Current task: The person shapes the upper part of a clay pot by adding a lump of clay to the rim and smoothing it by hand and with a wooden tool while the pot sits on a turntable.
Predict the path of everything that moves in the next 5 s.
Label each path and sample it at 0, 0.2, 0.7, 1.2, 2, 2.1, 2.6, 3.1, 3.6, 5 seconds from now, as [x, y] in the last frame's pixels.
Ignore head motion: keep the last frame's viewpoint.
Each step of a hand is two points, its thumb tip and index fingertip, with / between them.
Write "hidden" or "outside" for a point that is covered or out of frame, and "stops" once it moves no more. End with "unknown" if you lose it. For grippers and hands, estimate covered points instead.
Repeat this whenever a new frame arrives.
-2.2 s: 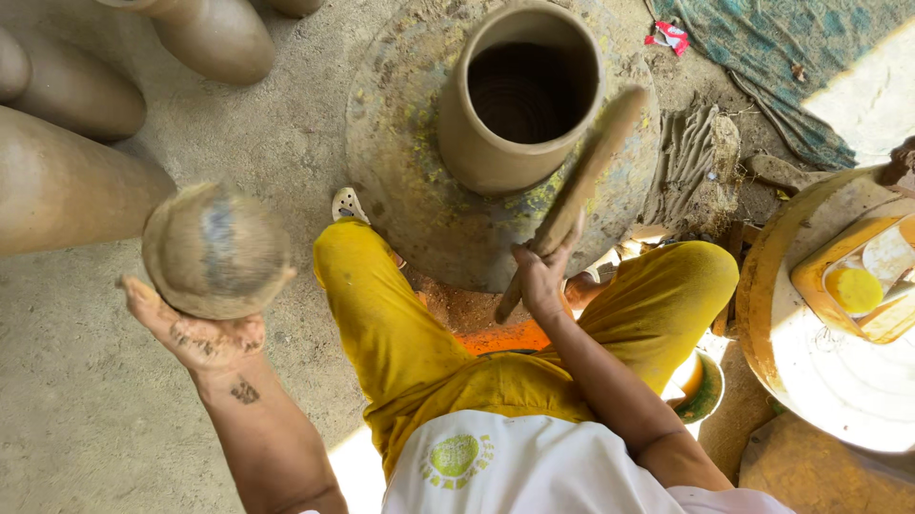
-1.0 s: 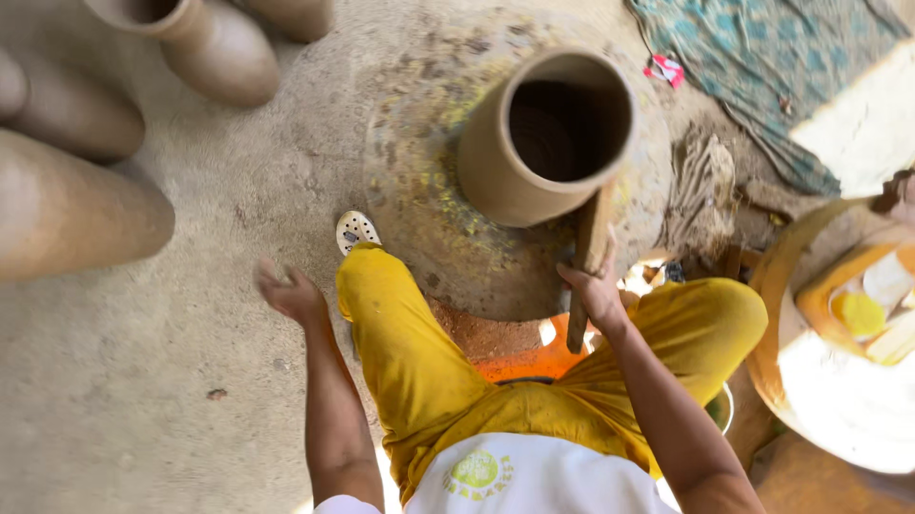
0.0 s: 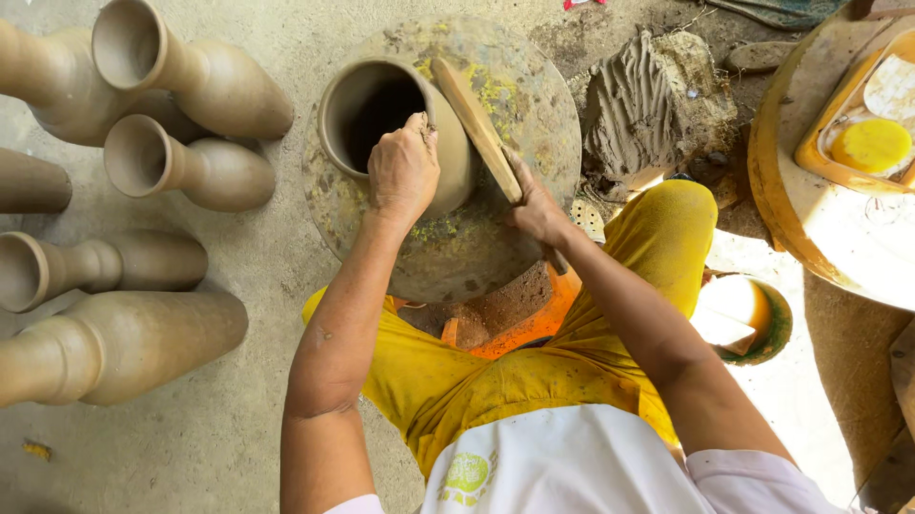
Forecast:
wooden paddle: [489, 150] [503, 130] [484, 155] [502, 145] [485, 160] [492, 156] [478, 163] [498, 154] [481, 156] [497, 153]
round turntable: [443, 163] [441, 163] [437, 162] [431, 162] stops
left hand: [436, 133]/[424, 118] [429, 157]/[413, 149] [436, 154]/[417, 149] [430, 154]/[418, 156] [437, 144]/[420, 145] [427, 155]/[413, 144] [431, 146]/[421, 151] [413, 171]/[408, 151] [416, 169]/[414, 154] [428, 152]/[414, 155]
right hand: [516, 214]/[513, 138] [514, 207]/[518, 135] [511, 223]/[507, 153] [497, 225]/[510, 150] [509, 229]/[511, 161] [505, 226]/[508, 160] [496, 227]/[506, 156] [493, 230]/[510, 160] [504, 225]/[505, 155] [494, 227]/[506, 155]

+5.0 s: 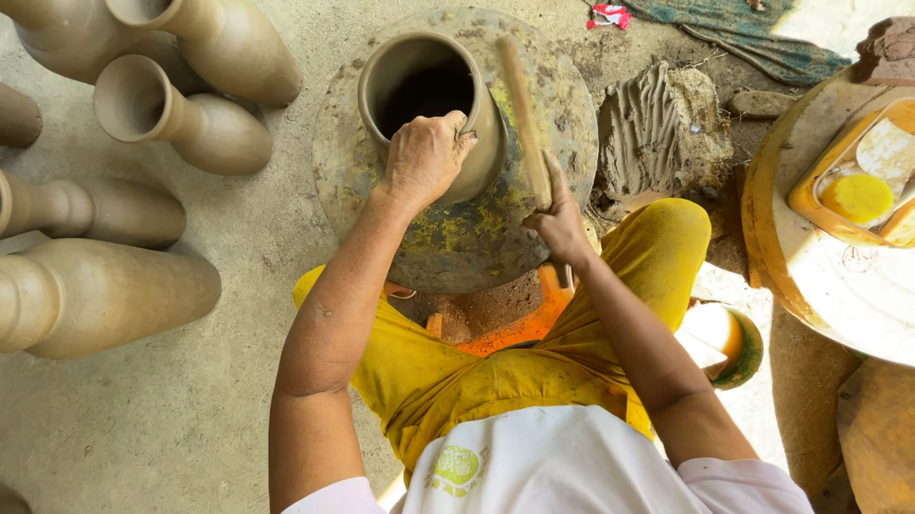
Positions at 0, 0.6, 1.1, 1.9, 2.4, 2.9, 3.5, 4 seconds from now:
wooden paddle: [532, 150] [524, 155] [525, 143] [517, 151] [501, 172] [521, 155] [508, 160] [526, 156]
left hand: [473, 137]/[457, 138] [453, 150]/[444, 145] [470, 134]/[456, 139] [467, 145]/[453, 145] [478, 124]/[460, 127] [452, 139]/[445, 144] [451, 105]/[448, 104] [344, 149]/[353, 119]
right hand: [517, 224]/[540, 153] [529, 227]/[540, 161] [525, 218]/[536, 149] [522, 227]/[531, 159] [509, 239]/[531, 166] [517, 229]/[534, 157] [501, 242]/[525, 172] [494, 238]/[533, 174]

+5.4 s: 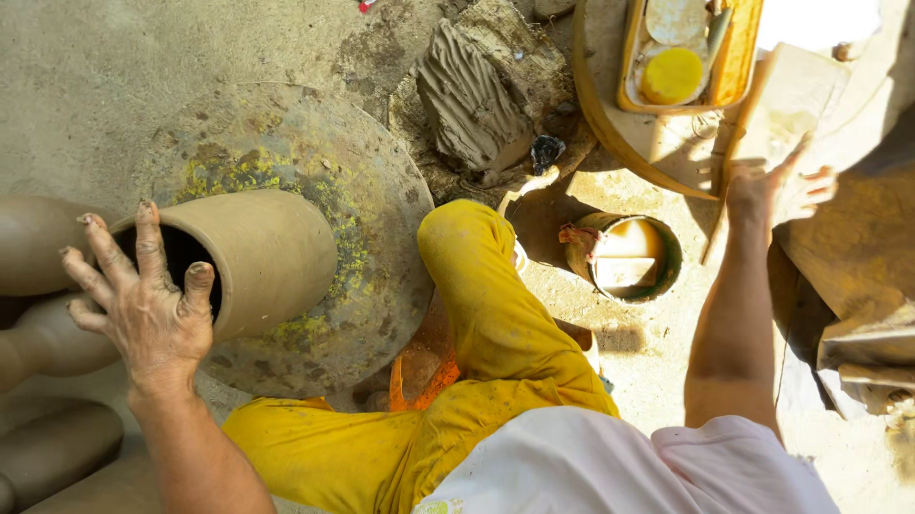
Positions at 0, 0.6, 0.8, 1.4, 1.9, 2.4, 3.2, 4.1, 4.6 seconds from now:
wooden paddle: [779, 126] [748, 141] stops
lump of wet clay: hidden hidden hidden [486, 124] [492, 115] [370, 130] [374, 132] [381, 128] [357, 135]
left hand: [211, 267]/[153, 213] [375, 203]/[366, 186] [378, 155]/[367, 136] [385, 168]/[375, 149] [416, 127]/[387, 102] [362, 114]/[364, 100] [371, 118]/[375, 107] [335, 110]/[360, 95] [324, 121]/[350, 101]
right hand: [732, 167]/[810, 133] [486, 139]/[459, 108] [470, 138]/[456, 115] [489, 139]/[493, 142] [485, 136]/[482, 115] [444, 98]/[451, 31] [428, 71]/[428, 72] [538, 19]/[540, 0] [464, 100]/[450, 60]

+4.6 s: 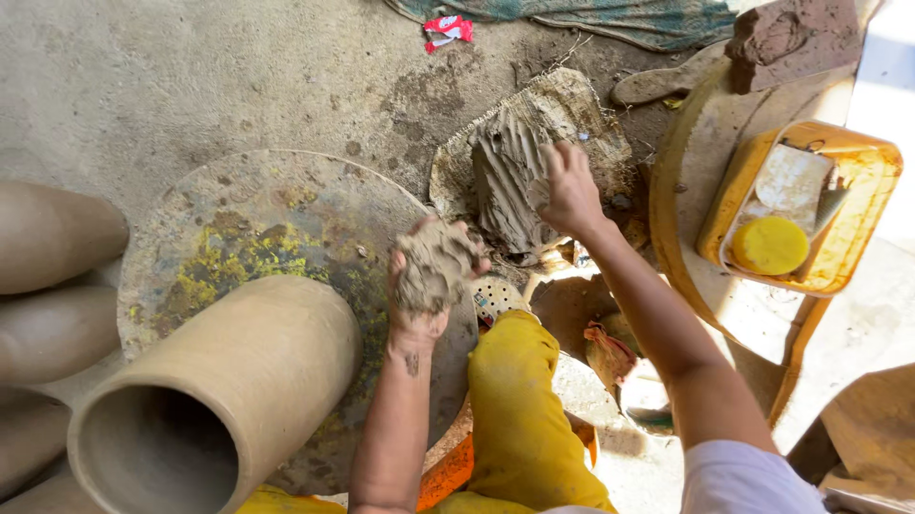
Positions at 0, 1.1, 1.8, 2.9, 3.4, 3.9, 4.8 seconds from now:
lump of wet clay: [436, 266] [455, 272] [493, 224] [445, 330] [419, 455] outside outside
left hand: [403, 248]/[435, 216] [418, 260]/[456, 226] [433, 209]/[453, 162] [391, 304]/[436, 267] [371, 462]/[394, 404] outside outside
right hand: [547, 190]/[545, 142] [549, 212]/[546, 206] [549, 242]/[552, 217] [549, 196]/[545, 190] [726, 290]/[714, 264] outside [400, 485]/[393, 469]

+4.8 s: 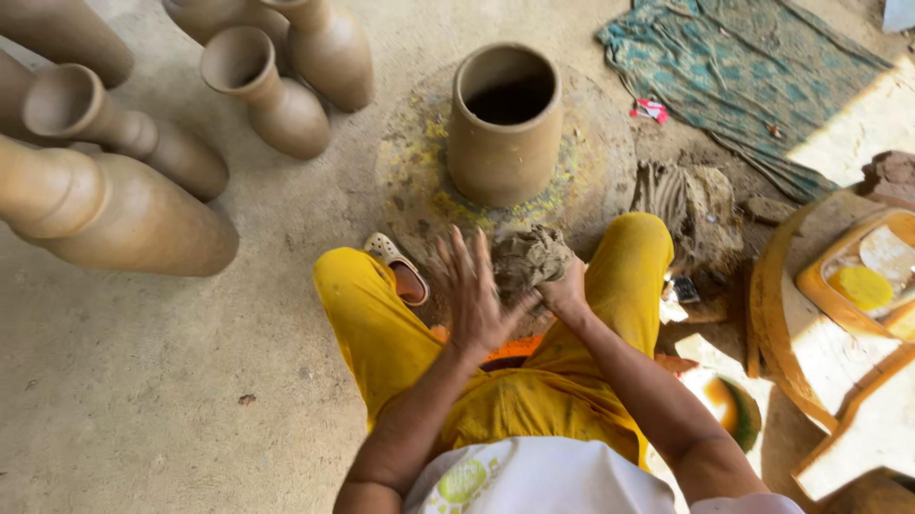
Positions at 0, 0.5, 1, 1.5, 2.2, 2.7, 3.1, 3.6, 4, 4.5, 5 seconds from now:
lump of wet clay: [529, 263] [464, 270] [510, 281] [533, 297] [507, 275] [521, 270] [535, 261] [531, 273] [526, 274] [475, 265] [539, 294]
left hand: [538, 297]/[489, 232] [413, 248]/[453, 230] [470, 244]/[494, 224] [526, 321]/[500, 212] [467, 234]/[488, 233] [476, 240]/[509, 225] [492, 285]/[471, 207] [529, 298]/[503, 222] [514, 268]/[472, 230] [430, 241]/[468, 214] [473, 275]/[520, 192]
right hand: [524, 268]/[527, 253] [639, 347]/[636, 289] [627, 247]/[575, 236] [531, 336]/[530, 269] [531, 316]/[515, 296] [542, 270]/[543, 235] [557, 307]/[563, 231] [520, 296]/[531, 252] [515, 278]/[518, 264] [679, 306]/[645, 257] [608, 307]/[626, 211]

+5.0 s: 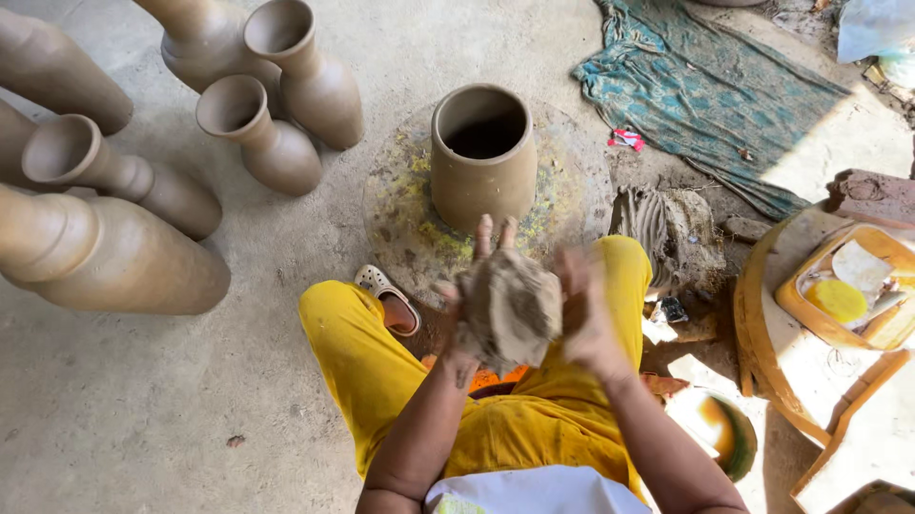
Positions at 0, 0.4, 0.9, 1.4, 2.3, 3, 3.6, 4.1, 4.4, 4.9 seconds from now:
lump of wet clay: [509, 308] [521, 321] [495, 310] [508, 318] [514, 345] [489, 309] [497, 286] [515, 276] [500, 273] [514, 257]
left hand: [444, 293]/[485, 216] [531, 343]/[514, 279] [513, 338]/[485, 275] [502, 324]/[465, 259] [528, 354]/[520, 308] [513, 321]/[495, 276] [527, 328]/[512, 269] [537, 338]/[491, 220] [532, 326]/[508, 253] [536, 323]/[509, 234]
right hand: [572, 315]/[585, 228] [507, 375]/[536, 285] [512, 348]/[533, 281] [525, 381]/[524, 270] [603, 315]/[541, 254] [505, 383]/[522, 273] [490, 361]/[543, 266] [507, 349]/[554, 254] [499, 357]/[542, 261] [508, 328]/[554, 241]

